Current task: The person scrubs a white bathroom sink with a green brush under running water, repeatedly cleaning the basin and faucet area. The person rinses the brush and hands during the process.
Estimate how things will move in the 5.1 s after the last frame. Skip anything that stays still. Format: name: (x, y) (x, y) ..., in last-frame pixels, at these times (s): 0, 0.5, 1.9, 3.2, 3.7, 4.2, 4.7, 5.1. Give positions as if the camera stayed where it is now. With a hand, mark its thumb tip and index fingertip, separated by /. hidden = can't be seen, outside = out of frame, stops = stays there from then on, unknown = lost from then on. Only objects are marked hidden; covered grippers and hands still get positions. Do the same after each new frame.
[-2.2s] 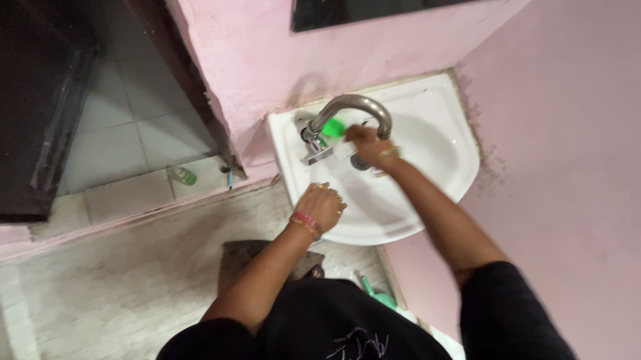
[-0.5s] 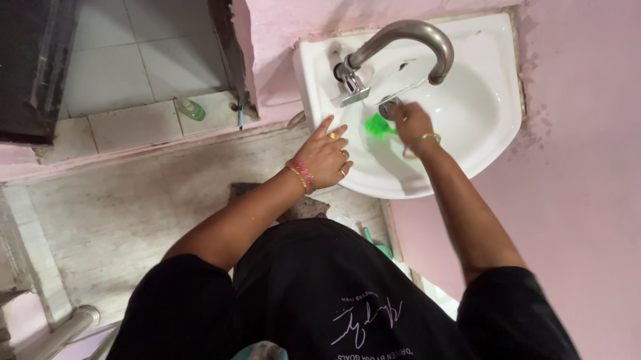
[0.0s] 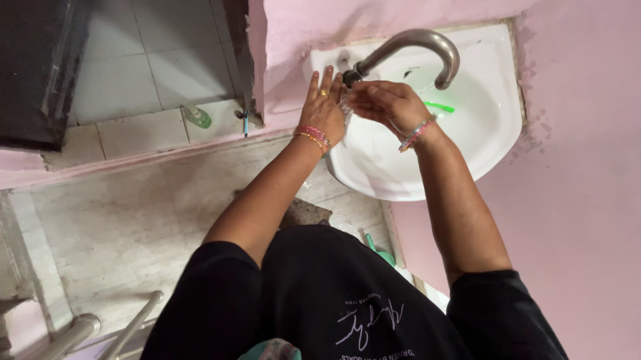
left hand: (346, 111)/(343, 89) (352, 141)/(352, 111) (381, 167)/(363, 174) (335, 151)/(321, 144) (329, 170)/(318, 153) (332, 122)/(322, 88) (334, 127)/(327, 97) (337, 162)/(331, 135)
right hand: (384, 86)/(370, 90) (358, 131)/(361, 123) (462, 106)/(457, 110) (436, 180)/(418, 172) (408, 161)/(396, 173) (378, 90)/(365, 89) (368, 93)/(357, 92) (344, 179)/(344, 156)

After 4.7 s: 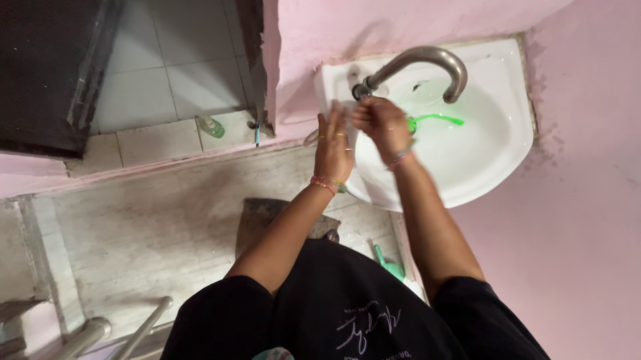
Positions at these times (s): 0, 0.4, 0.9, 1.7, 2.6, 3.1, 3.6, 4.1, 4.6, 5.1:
left hand: (347, 138)/(340, 110) (350, 171)/(344, 146) (388, 192)/(371, 181) (383, 190)/(372, 178) (375, 184)/(360, 187) (370, 181)/(357, 190) (375, 180)/(359, 188) stops
right hand: (379, 105)/(369, 104) (358, 188)/(357, 166) (391, 79)/(391, 88) (377, 157)/(372, 163) (401, 96)/(396, 105) (402, 96)/(389, 97) (398, 95)/(396, 102) (464, 77)/(479, 61) (431, 85)/(426, 89) (450, 171)/(447, 165)

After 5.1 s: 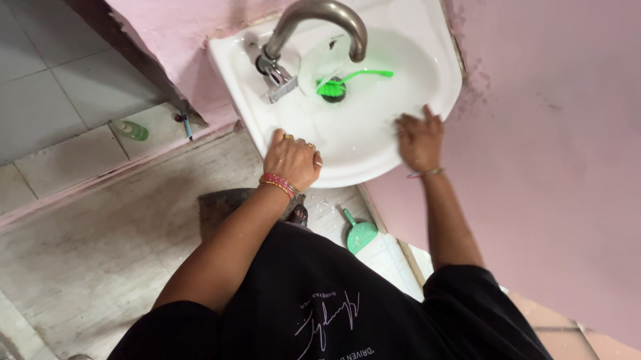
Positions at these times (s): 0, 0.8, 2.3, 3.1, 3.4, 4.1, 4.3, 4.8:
green scrub brush: (350, 77) (350, 77) (346, 90) (399, 19) (309, 56) (396, 18) (434, 32) (365, 16)
left hand: (319, 153)/(307, 159) (316, 154)/(308, 159) (322, 151)/(315, 149) (326, 150)/(313, 157) (330, 153)/(318, 159) (329, 155)/(319, 162) stops
right hand: (400, 128)/(396, 123) (328, 144)/(326, 143) (352, 104)/(347, 84) (389, 39)/(389, 25) (337, 65)/(336, 61) (395, 40)/(395, 41) (439, 46)/(442, 32) (368, 39)/(367, 30)

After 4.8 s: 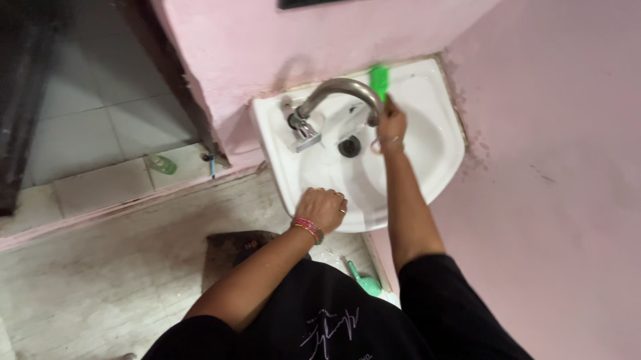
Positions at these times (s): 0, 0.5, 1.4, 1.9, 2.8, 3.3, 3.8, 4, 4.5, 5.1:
green scrub brush: (382, 91) (331, 119) (345, 127) (344, 133) (353, 135) (333, 149) (380, 122) (392, 98) (339, 75) (293, 116)
right hand: (381, 107)/(380, 100) (348, 126)/(348, 115) (354, 139)/(356, 135) (348, 132)/(348, 125) (361, 150)/(362, 137) (344, 152)/(338, 143) (390, 136)/(390, 123) (403, 115)/(398, 103) (356, 91)/(354, 77) (325, 118)/(313, 106)

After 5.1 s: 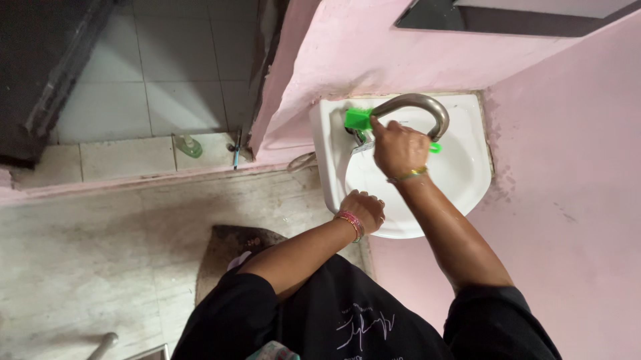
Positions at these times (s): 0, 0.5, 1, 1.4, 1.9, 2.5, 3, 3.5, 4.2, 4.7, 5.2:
green scrub brush: (367, 122) (413, 122) (426, 144) (433, 164) (426, 155) (433, 163) (462, 133) (436, 102) (422, 146) (380, 118) (371, 127)
right hand: (392, 130)/(381, 116) (418, 135)/(418, 125) (432, 159)/(434, 148) (433, 173)/(433, 165) (432, 166)/(427, 163) (435, 174)/(432, 165) (462, 138)/(467, 126) (442, 111)/(437, 107) (431, 154)/(432, 147) (382, 135)/(380, 126) (379, 138)/(380, 131)

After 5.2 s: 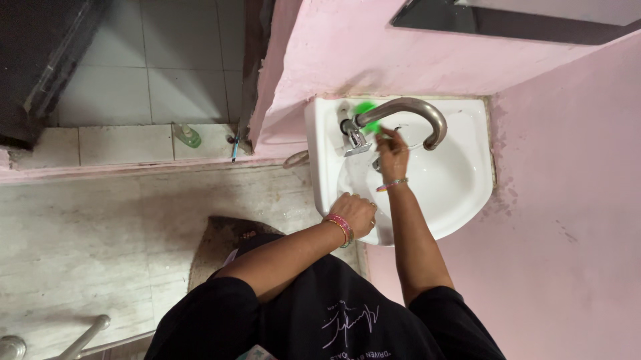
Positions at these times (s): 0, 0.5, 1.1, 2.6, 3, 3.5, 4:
green scrub brush: (373, 126) (367, 133) (462, 142) (439, 124) (477, 172) (485, 187) (403, 234)
right hand: (380, 139)/(382, 131) (374, 142)/(377, 133) (451, 143)/(453, 142) (441, 142)/(445, 138) (482, 179)/(488, 177) (482, 198)/(483, 195) (427, 241)/(426, 232)

